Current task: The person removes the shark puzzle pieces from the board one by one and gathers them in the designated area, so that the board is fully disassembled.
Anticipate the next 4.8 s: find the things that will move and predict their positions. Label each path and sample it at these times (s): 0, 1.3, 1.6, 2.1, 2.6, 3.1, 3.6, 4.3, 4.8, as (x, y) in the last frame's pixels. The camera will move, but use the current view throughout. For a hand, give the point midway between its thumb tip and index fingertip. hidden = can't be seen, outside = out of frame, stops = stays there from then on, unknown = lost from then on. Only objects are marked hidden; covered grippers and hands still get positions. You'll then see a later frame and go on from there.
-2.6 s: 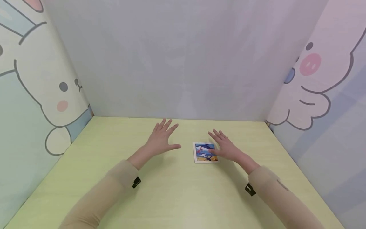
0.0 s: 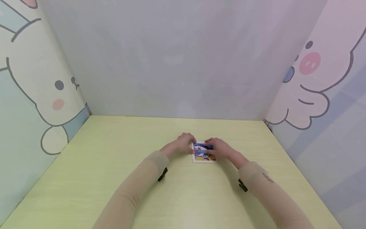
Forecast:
blue and white corner puzzle piece: (197, 146) (189, 139) (180, 137) (167, 136) (163, 138) stops
left hand: (196, 148) (188, 137) (178, 135) (165, 134) (160, 136) (162, 136) (171, 136) (192, 143) (200, 146)

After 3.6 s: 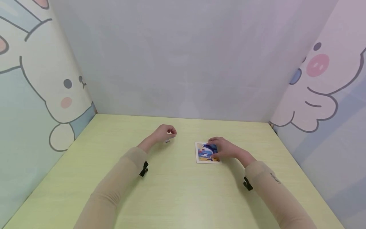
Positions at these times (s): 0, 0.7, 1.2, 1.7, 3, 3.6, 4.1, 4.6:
left hand: (175, 136) (196, 143) (204, 147) (205, 150) (205, 146) stops

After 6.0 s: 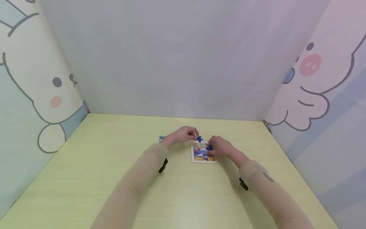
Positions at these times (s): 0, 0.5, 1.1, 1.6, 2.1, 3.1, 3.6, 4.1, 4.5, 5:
dark blue edge puzzle piece: (198, 139) (189, 136) (177, 139) stops
left hand: (198, 138) (187, 135) (176, 138) (175, 138) (179, 137) (203, 143) (208, 148) (208, 150) (207, 149) (210, 144)

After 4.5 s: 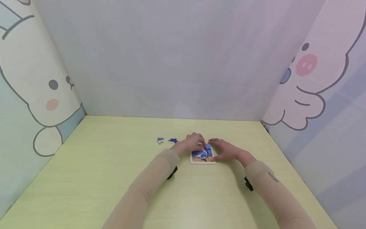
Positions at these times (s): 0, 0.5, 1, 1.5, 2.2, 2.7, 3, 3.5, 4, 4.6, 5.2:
light blue corner puzzle piece: (208, 146) (208, 145) (209, 146) (208, 146) (207, 145) (200, 140) (193, 138) (185, 139) (184, 140) stops
left hand: (206, 150) (208, 145) (208, 145) (208, 145) (207, 144) (199, 139) (191, 137) (184, 137) (182, 139) (187, 141) (192, 150)

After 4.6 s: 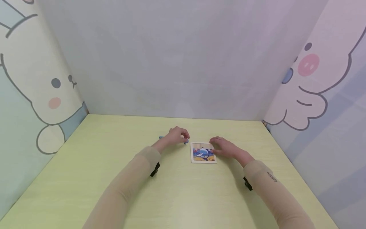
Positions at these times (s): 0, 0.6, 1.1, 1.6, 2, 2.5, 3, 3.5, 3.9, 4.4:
blue and pink edge puzzle piece: (196, 153) (196, 153) (196, 154) (197, 154) (197, 153) (197, 153) (197, 153) (195, 150) (188, 149) (177, 146)
left hand: (188, 141) (194, 149) (196, 155) (197, 156) (196, 156) (197, 155) (196, 153) (194, 151) (186, 150) (175, 146)
right hand: (211, 148) (210, 149) (211, 148) (209, 151) (207, 155) stops

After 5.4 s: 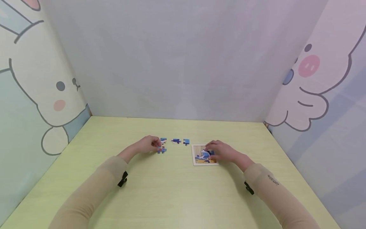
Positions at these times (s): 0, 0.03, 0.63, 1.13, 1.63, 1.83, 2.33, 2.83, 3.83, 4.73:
left hand: (159, 150) (159, 150) (164, 147) (178, 144) (197, 147) (201, 149) (205, 155) (204, 155) (205, 153) (203, 148)

